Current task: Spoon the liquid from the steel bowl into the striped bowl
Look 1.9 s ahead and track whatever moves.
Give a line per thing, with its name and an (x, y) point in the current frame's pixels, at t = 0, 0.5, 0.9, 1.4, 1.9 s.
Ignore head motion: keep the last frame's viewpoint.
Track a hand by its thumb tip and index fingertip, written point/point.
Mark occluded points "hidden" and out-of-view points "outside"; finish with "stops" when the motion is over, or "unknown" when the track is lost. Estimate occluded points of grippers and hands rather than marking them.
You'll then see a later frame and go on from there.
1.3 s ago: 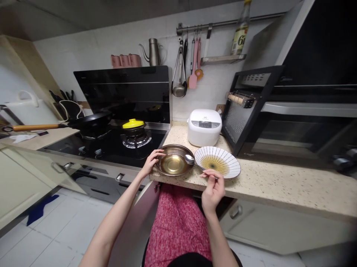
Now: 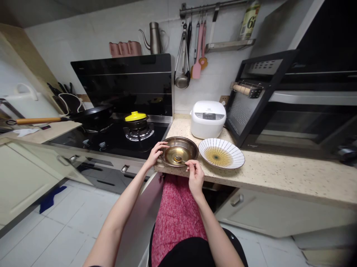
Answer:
small metal spoon: (182, 162) (184, 160) (189, 159) (204, 155) (215, 156)
right hand: (191, 163)/(186, 165) (196, 164)/(190, 167) (202, 165)/(196, 168) (221, 164)/(215, 164) (227, 165)/(220, 166)

